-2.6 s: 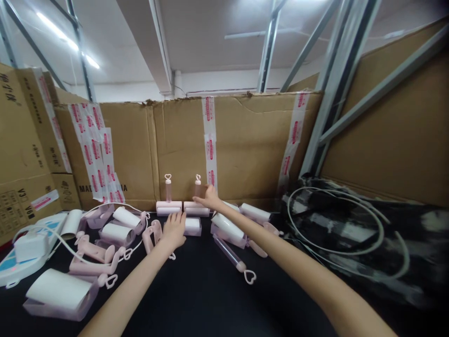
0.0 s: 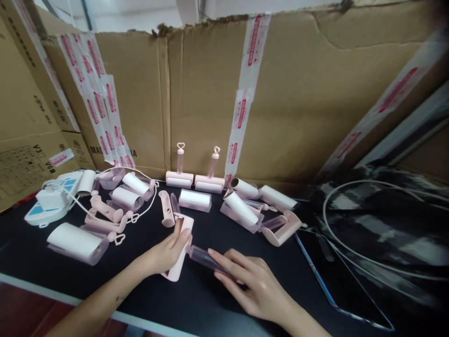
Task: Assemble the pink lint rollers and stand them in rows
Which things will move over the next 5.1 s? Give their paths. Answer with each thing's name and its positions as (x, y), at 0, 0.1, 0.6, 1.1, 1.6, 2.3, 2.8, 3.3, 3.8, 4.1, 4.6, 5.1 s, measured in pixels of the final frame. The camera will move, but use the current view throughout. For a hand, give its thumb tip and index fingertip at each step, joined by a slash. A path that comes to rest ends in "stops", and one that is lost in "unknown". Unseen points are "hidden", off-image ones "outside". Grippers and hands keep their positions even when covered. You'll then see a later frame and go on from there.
clear purple handle with heart loop: (209, 260) (208, 261) (208, 269) (227, 252) (282, 261) (282, 270) stops
pink roller frame: hidden (180, 247) (184, 247) (204, 235) (256, 261) (246, 273) stops
white lint roll: (195, 198) (195, 198) (195, 198) (195, 198) (204, 207) (209, 240) (197, 205) (195, 211) (199, 216) (192, 205) (186, 197) (199, 207)
translucent purple roller cover: (194, 207) (194, 207) (194, 207) (194, 207) (206, 215) (215, 253) (207, 247) stops
round pink end cap: hidden hidden hidden hidden hidden hidden (211, 243) (217, 221) (206, 209) (198, 199) (162, 196) (175, 209)
round pink end cap: hidden hidden hidden hidden hidden hidden (192, 242) hidden hidden hidden (212, 201) (228, 209)
right hand: (221, 272)/(207, 249) (221, 275)/(207, 251) (217, 270)/(202, 261) (239, 252)/(220, 242) (294, 269)/(276, 253) (227, 243)/(225, 239) (222, 230)/(215, 229) (216, 218)/(217, 215) (208, 238)/(205, 204) (220, 205)/(213, 200) (209, 212)/(205, 210) (222, 221)/(219, 204)

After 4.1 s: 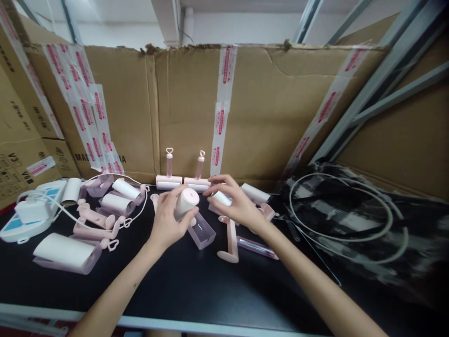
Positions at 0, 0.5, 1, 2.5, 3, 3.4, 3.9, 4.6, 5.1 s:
clear purple handle with heart loop: (257, 248) (257, 248) (257, 248) (228, 227) (223, 231) (225, 233) hidden hidden hidden
pink roller frame: (231, 241) (231, 241) (231, 241) (210, 225) (208, 227) (211, 233) (240, 280) (228, 273) (222, 268)
white lint roll: (185, 202) (179, 196) (191, 203) (183, 217) (187, 223) (189, 230) (215, 257) (212, 258) (210, 259)
round pink end cap: (191, 196) (159, 196) (170, 206) hidden hidden hidden hidden hidden hidden
round pink end cap: hidden (202, 198) (216, 202) hidden hidden hidden hidden hidden hidden
left hand: (194, 207)/(185, 186) (176, 192)/(162, 185) (188, 202)/(179, 196) (181, 194)/(179, 196) (192, 200)/(187, 198) (212, 222)/(200, 204) (235, 263)/(223, 232) (232, 258)/(218, 233) (228, 256)/(214, 235)
right hand: (209, 200)/(203, 196) (200, 208)/(196, 207) (212, 214)/(208, 200) (220, 233)/(213, 223) (218, 233)/(211, 226) (219, 241)/(213, 222) (221, 227)/(211, 226) (217, 222)/(212, 228) (210, 223)/(210, 230)

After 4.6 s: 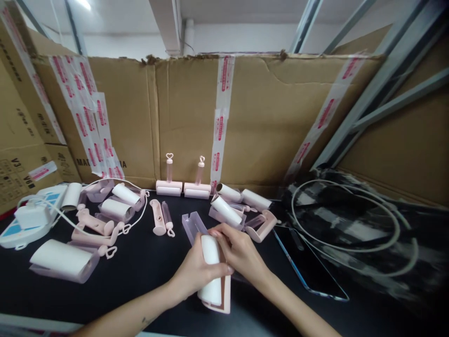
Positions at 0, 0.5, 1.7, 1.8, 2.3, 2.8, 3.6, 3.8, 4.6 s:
clear purple handle with heart loop: hidden hidden (265, 208) (260, 213) (253, 228) (237, 239) (207, 172) (192, 179) (194, 180)
pink roller frame: (226, 286) (223, 281) (231, 212) (226, 221) (232, 250) (221, 258) (193, 189) (190, 194) (193, 194)
white lint roll: (210, 268) (210, 269) (216, 214) (212, 225) (227, 261) (222, 270) (190, 199) stops
translucent purple roller cover: (194, 227) (194, 227) (205, 240) (209, 248) (227, 271) (223, 275) (189, 203) stops
white lint roll: (227, 211) (227, 211) (227, 211) (227, 211) (227, 211) (227, 211) (227, 211) (227, 211) (218, 229)
translucent purple roller cover: (224, 219) (224, 219) (224, 219) (224, 219) (224, 219) (224, 219) (224, 219) (224, 219) (219, 243)
left hand: (232, 268)/(217, 242) (227, 266)/(213, 243) (205, 261)/(202, 220) (206, 260)/(200, 215) (214, 274)/(208, 242) (210, 277)/(209, 248) (215, 292)/(215, 257) (214, 292)/(215, 256) (184, 231)/(180, 213)
right hand: (215, 230)/(211, 236) (209, 231)/(209, 238) (261, 201)/(255, 206) (252, 207)/(250, 209) (238, 225)/(243, 232) (223, 238)/(230, 248) (200, 170)/(203, 175) (187, 178)/(189, 176) (220, 243)/(215, 220)

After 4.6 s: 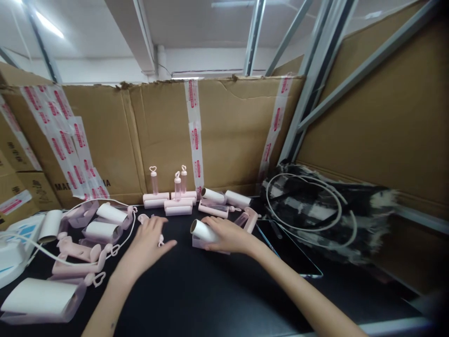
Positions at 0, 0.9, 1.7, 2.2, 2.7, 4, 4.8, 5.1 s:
clear purple handle with heart loop: (160, 235) (178, 228) (192, 252) (194, 259) (201, 270) (211, 269) (244, 254) (244, 254)
pink roller frame: (145, 223) (146, 225) (169, 254) (170, 253) (172, 251) (191, 274) (207, 241) (207, 241)
white lint roll: (206, 232) (220, 227) (220, 227) (220, 227) (220, 227) hidden (208, 267) (201, 275)
translucent purple roller cover: (207, 245) (226, 241) (226, 241) (226, 241) (226, 241) (184, 239) (157, 250) (157, 250)
round pink end cap: hidden hidden hidden hidden hidden (187, 241) (173, 247) (177, 236)
round pink end cap: hidden hidden hidden hidden hidden (174, 242) (159, 248) (159, 248)
left hand: (173, 240)/(168, 223) (153, 224)/(147, 215) (173, 226)/(180, 241) (177, 235)/(182, 250) (182, 249)/(185, 253) (170, 248)/(169, 227) (206, 297)/(199, 254) (197, 285)/(193, 254)
right hand: (208, 246)/(201, 224) (179, 233)/(178, 229) (200, 258)/(193, 245) (199, 264)/(197, 263) (197, 265)/(206, 283) (215, 280)/(209, 265) (203, 227)/(199, 225) (171, 238)/(166, 242)

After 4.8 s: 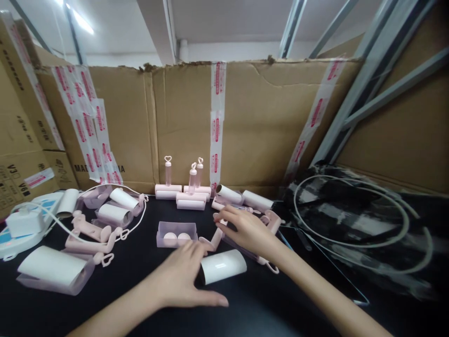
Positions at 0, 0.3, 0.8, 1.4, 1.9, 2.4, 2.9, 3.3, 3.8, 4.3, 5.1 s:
white lint roll: (223, 267) (215, 274) (201, 260) (202, 263) (203, 264) (203, 264) (203, 264) (199, 232) (205, 255) (207, 256) (281, 273)
translucent purple roller cover: (177, 234) (177, 234) (177, 234) (177, 234) (181, 232) (185, 231) (189, 231) stops
round pink end cap: (184, 239) (190, 227) (200, 207) (203, 243) (205, 249) (205, 249) (205, 249) (182, 243) hidden hidden hidden
round pink end cap: (170, 239) (170, 239) (170, 239) (170, 239) (170, 239) (198, 232) (234, 224) (240, 224) (225, 227) (209, 243) (256, 247)
left hand: (219, 299)/(213, 251) (210, 284)/(206, 249) (208, 260)/(196, 235) (210, 267)/(199, 230) (174, 242)/(177, 217) (187, 242)/(186, 211) (193, 259)/(204, 219) (197, 230)/(192, 222) (213, 267)/(208, 239) (217, 273)/(215, 241) (213, 270)/(212, 247)
right hand: (219, 223)/(214, 220) (182, 230)/(176, 233) (199, 210)/(191, 202) (213, 271)/(196, 246) (227, 241)/(220, 226) (191, 232)/(189, 233) (234, 216)/(240, 222) (238, 215)/(238, 216) (230, 235)/(219, 219) (219, 261)/(203, 244) (247, 248)/(246, 238)

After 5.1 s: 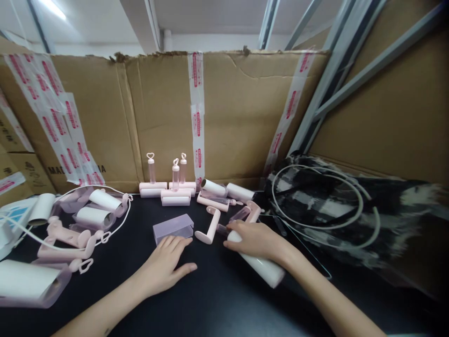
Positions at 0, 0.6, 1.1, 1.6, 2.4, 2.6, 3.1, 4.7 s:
clear purple handle with heart loop: (227, 231) (220, 247) (203, 275) (198, 289) (190, 292) (193, 290) (194, 289) (180, 274)
pink roller frame: (210, 226) (205, 244) (191, 241) (188, 258) (190, 266) (192, 265) (194, 265) (179, 238)
white lint roll: (258, 260) (267, 279) (236, 254) (198, 241) (189, 251) (191, 250) (192, 253) (188, 224)
round pink end cap: (235, 238) (235, 251) (241, 224) (218, 237) (206, 244) (210, 242) (211, 246) hidden
left hand: (194, 264)/(195, 241) (199, 260)/(203, 258) (178, 234)/(181, 227) (170, 229)/(201, 238) (179, 237)/(192, 244) (182, 238)/(195, 246) (183, 240)/(192, 243) (171, 227)/(176, 219)
right hand: (228, 240)/(228, 230) (230, 259)/(226, 251) (245, 235)/(225, 220) (210, 240)/(212, 221) (204, 239)/(208, 250) (206, 237)/(208, 243) (207, 240)/(221, 242) (210, 248)/(195, 253)

